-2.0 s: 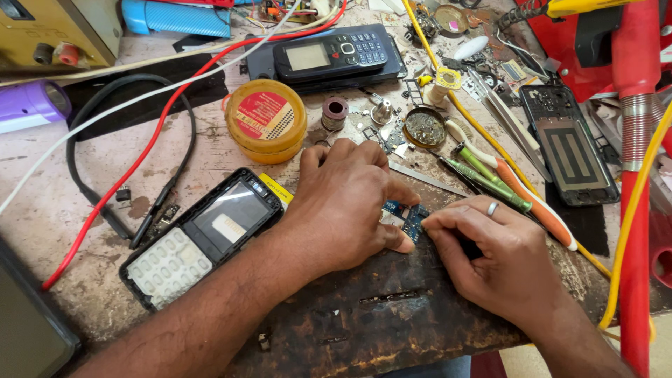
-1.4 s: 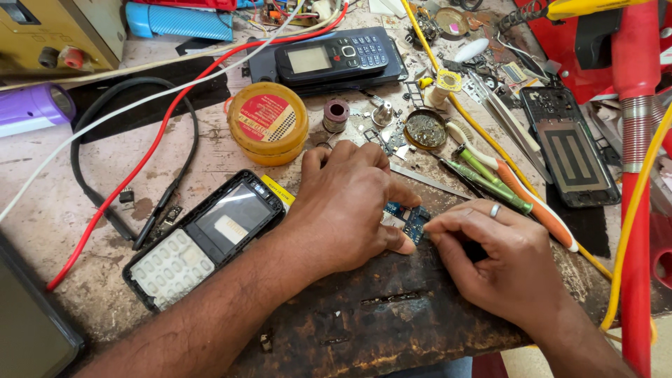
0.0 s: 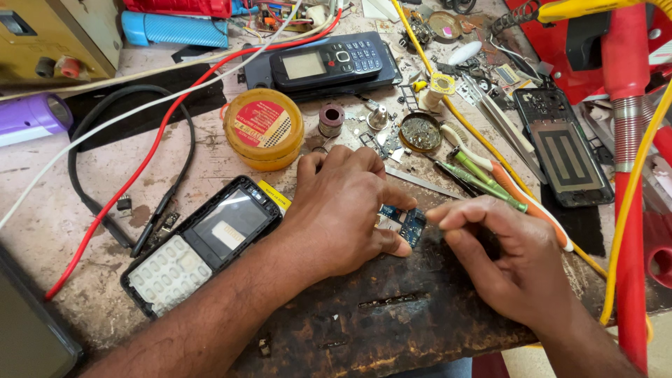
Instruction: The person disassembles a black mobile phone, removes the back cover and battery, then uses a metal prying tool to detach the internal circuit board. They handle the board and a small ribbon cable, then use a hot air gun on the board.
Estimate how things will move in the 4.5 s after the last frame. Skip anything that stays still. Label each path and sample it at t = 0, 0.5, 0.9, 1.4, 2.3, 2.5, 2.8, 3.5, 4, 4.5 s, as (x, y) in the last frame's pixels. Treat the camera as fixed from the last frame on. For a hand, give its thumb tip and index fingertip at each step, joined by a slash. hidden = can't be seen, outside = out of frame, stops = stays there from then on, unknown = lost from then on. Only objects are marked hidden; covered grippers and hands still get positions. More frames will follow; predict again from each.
yellow soldering iron: (560, 12) (560, 12) (560, 12) (560, 12) (560, 12) (560, 12) (560, 12) (560, 12) (580, 1) (627, 113)
left hand: (406, 259)/(416, 203) (407, 261)/(417, 203) (410, 260)/(418, 201) (408, 255)/(417, 196) (408, 254)/(416, 198) (406, 255)/(415, 197) (407, 255)/(416, 200) (407, 246)/(416, 194) (414, 213)/(413, 188) (429, 140)/(430, 109)
right hand: (448, 231)/(446, 224) (449, 244)/(447, 241) (481, 224)/(478, 221) (466, 259)/(443, 233) (441, 235)/(438, 221) (436, 239)/(436, 225) (438, 236)/(437, 223) (551, 135)/(594, 95) outside (623, 92)/(644, 99)

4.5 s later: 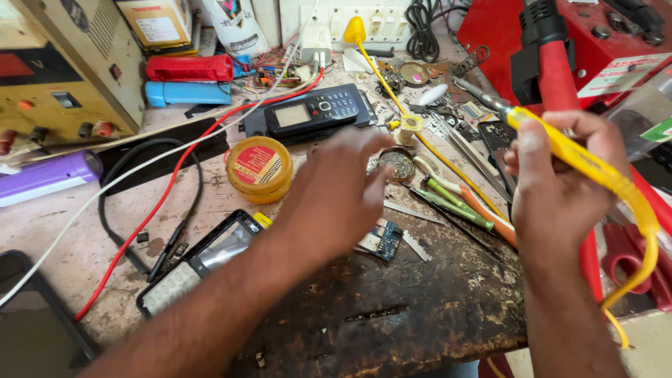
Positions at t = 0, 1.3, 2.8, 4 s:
yellow soldering iron: (546, 134) (471, 147) (414, 128) (430, 141)
left hand: (386, 169)/(385, 145) (403, 158)/(382, 172) (380, 167)/(370, 170) (363, 176)/(361, 172)
right hand: (532, 120)/(550, 123) (416, 198)/(451, 162) (386, 178)/(403, 132) (383, 185)/(415, 151)

